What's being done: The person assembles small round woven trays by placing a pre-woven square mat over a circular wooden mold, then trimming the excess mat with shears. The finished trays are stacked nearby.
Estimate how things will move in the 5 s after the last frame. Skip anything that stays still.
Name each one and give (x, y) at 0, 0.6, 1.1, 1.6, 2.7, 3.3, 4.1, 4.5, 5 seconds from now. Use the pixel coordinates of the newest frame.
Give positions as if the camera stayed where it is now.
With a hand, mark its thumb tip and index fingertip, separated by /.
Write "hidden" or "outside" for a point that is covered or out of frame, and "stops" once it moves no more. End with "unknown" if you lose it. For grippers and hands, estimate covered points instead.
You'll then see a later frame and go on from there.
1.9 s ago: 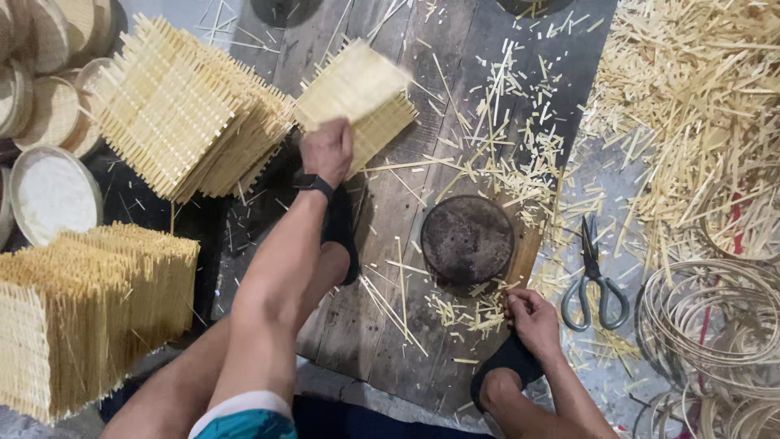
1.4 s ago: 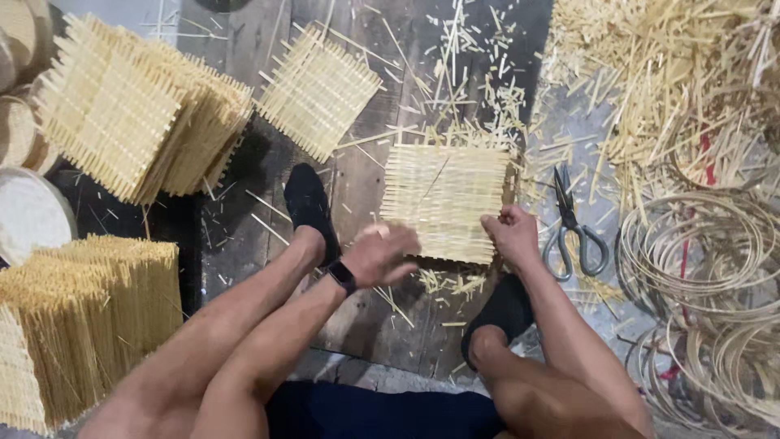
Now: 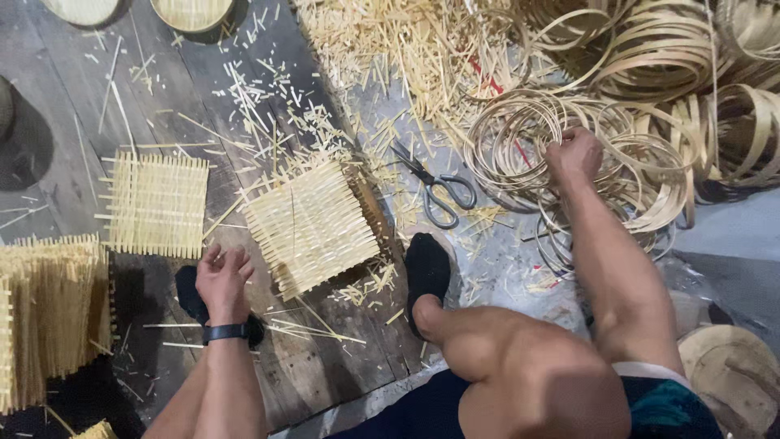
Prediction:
thin bamboo hoop: (524, 140) (603, 132) (363, 220) (321, 259) (299, 226) (314, 248) (308, 239) (313, 234) (316, 230)
left hand: (237, 250)/(219, 245) (254, 236)/(240, 226) (340, 192)/(335, 150) (203, 234)/(232, 244) (216, 223)/(235, 227) (254, 245)/(269, 253) (272, 262)/(263, 253) (279, 255)/(270, 251) (280, 250)/(274, 249)
right hand: (557, 147)/(564, 136) (662, 137)/(666, 144) (382, 239)/(394, 211) (331, 155)/(331, 189) (342, 191)/(339, 188) (328, 191)/(353, 201) (340, 216)/(342, 208) (341, 208)/(346, 201) (348, 204)/(350, 199)

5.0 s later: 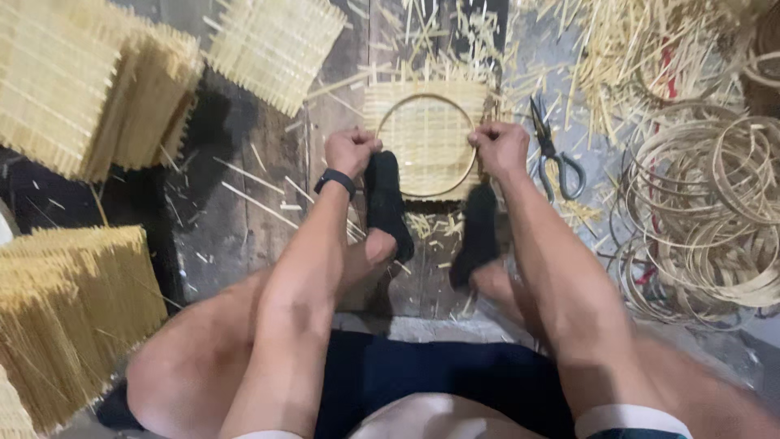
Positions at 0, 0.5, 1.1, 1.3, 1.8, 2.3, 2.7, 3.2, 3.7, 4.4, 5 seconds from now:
woven bamboo mat: (427, 139) (438, 125) (427, 138) (425, 149) (422, 149) (425, 131) (423, 142) (450, 155) (436, 113) (441, 113) (435, 107)
round wooden mold: hidden hidden hidden hidden hidden hidden hidden (458, 144) (435, 161) (439, 158) (432, 148)
metal shears: (550, 150) (550, 150) (550, 150) (550, 150) (550, 150) (550, 150) (550, 150) (550, 150) (550, 150) (526, 167) (498, 178)
left hand: (378, 144)/(373, 140) (411, 105)/(408, 91) (415, 99)/(414, 95) (413, 104)/(408, 111) (379, 118)/(369, 114) (377, 136)/(373, 138) (386, 150)/(378, 142) (429, 173)/(448, 156) (360, 159)/(354, 143) (462, 184)/(426, 132) (458, 172)/(426, 121)
right hand: (474, 137)/(478, 133) (399, 199)/(399, 145) (434, 105)/(436, 84) (438, 98)/(443, 112) (389, 99)/(405, 100) (392, 182)/(392, 124) (403, 205)/(393, 158) (579, 169)/(586, 146) (412, 183)/(410, 133) (519, 191)/(541, 176) (492, 189)/(516, 172)

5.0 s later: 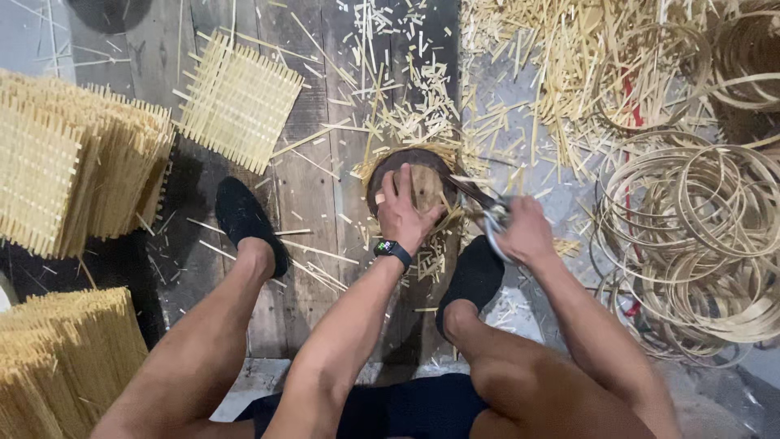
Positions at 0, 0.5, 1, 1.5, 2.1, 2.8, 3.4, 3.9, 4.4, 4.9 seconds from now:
round wooden mold: (413, 189) (417, 192) (416, 196) (418, 201) (412, 201) (417, 206) (419, 213) stops
metal shears: (490, 207) (475, 186) (484, 190) (488, 188) (475, 186) (483, 186) (470, 183) (474, 190) (477, 187) (483, 188)
left hand: (441, 209)/(404, 164) (443, 216)/(414, 165) (427, 234)/(428, 172) (428, 236)/(436, 183) (432, 237)/(414, 175) (434, 233)/(419, 175) (416, 240)/(439, 196) (426, 243)/(423, 186) (430, 241)/(422, 184) (423, 247)/(433, 188)
right hand: (480, 223)/(506, 203) (481, 202)/(508, 188) (490, 197)/(514, 190) (507, 190)/(518, 184) (485, 195)/(505, 179) (498, 190)/(515, 184) (493, 191)/(505, 181) (503, 199)/(508, 187) (500, 194)/(510, 186) (500, 203)/(514, 195)

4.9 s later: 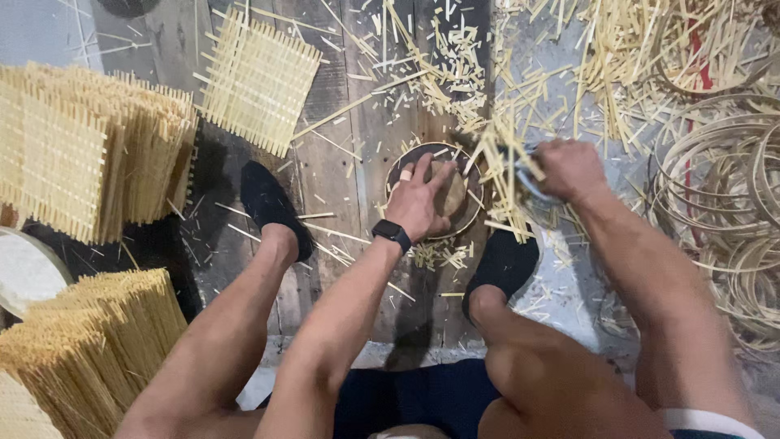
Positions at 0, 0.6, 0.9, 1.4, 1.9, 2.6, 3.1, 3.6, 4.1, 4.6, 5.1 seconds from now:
woven bamboo mat: hidden hidden hidden hidden hidden hidden (403, 180) (401, 197) outside stops
woven bamboo mat: (260, 82) (260, 82) (260, 82) (260, 82) (260, 82) (260, 82) (260, 82) (260, 82) (260, 82) (260, 82) (251, 50)
thin bamboo hoop: (435, 191) (448, 192) (449, 192) (451, 196) (443, 196) (430, 180) (426, 182) (408, 194) outside hidden hidden
round wooden mold: (435, 191) (447, 192) (445, 194) (448, 197) (443, 196) (433, 177) (445, 187) (478, 196) (478, 203) (439, 172) (440, 181)
metal shears: (509, 159) (577, 157) stops
left hand: (443, 224)/(453, 161) (426, 171)/(405, 165) (432, 153)/(429, 148) (425, 150)/(419, 151) (400, 193)/(397, 196) (423, 213)/(422, 217) (429, 170)/(425, 154) (375, 183)/(375, 183) (459, 139)/(453, 165) (345, 113)/(320, 93) (281, 96)/(280, 92)
right hand: (529, 175)/(546, 165) (558, 189)/(603, 170) (481, 183)/(490, 176) (485, 184)/(493, 185) (489, 193)/(491, 195) (475, 192)/(486, 190) (441, 196)/(481, 167) (520, 199)/(515, 168) (534, 198)/(514, 173) (485, 191)/(481, 195) (500, 203)/(489, 207)

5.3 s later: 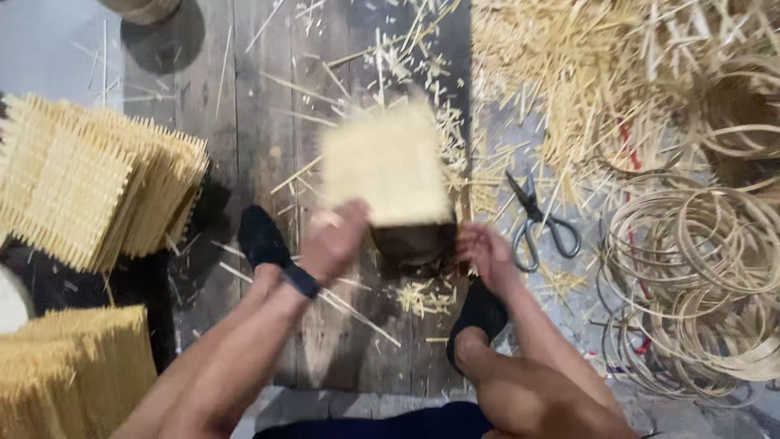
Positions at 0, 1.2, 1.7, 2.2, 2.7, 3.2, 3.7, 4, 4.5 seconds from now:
woven bamboo mat: (385, 165) (406, 226) (412, 230) stops
left hand: (350, 225)/(365, 208) (398, 274)/(390, 286) (420, 260)/(406, 255) (409, 236)/(409, 201) (405, 212)/(410, 194) (410, 242)/(401, 185) (410, 243)/(404, 179) (409, 242)/(400, 180) (408, 238)/(395, 176)
right hand: (489, 227)/(467, 228) (446, 232)/(458, 225) (437, 231)/(460, 197) (433, 230)/(437, 190) (432, 229)/(434, 188) (432, 234)/(429, 186) (432, 235)/(420, 181) (431, 235)/(419, 183) (431, 230)/(431, 168)

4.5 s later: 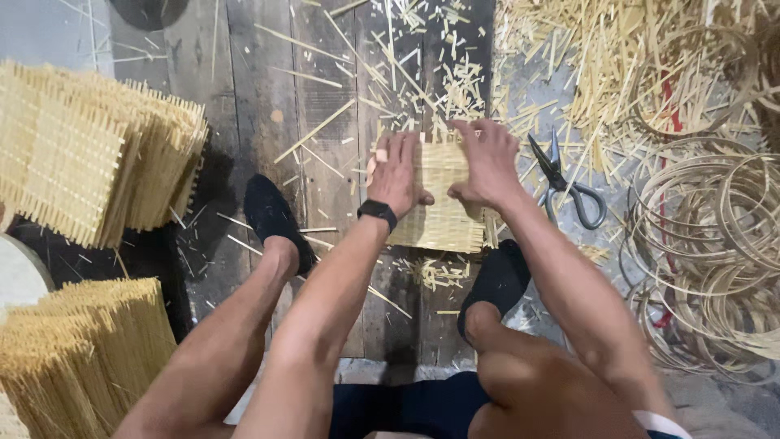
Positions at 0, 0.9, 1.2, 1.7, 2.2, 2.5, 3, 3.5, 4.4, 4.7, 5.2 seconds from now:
left hand: (427, 202)/(414, 134) (383, 195)/(376, 191) (385, 191)/(377, 180) (427, 190)/(415, 138) (429, 189)/(415, 143) (424, 182)/(417, 147) (427, 183)/(411, 143) (388, 195)/(377, 189) (419, 231)/(420, 234) (415, 232)/(418, 232) (477, 271)/(476, 266)
right hand: (452, 194)/(455, 125) (460, 196)/(474, 192) (458, 201)/(481, 206) (466, 171)/(484, 132) (489, 139)/(485, 139) (486, 138)/(484, 134) (492, 144)/(508, 123) (472, 201)/(476, 198) (471, 194)/(480, 193) (540, 186)/(548, 177) (741, 214)/(755, 226)

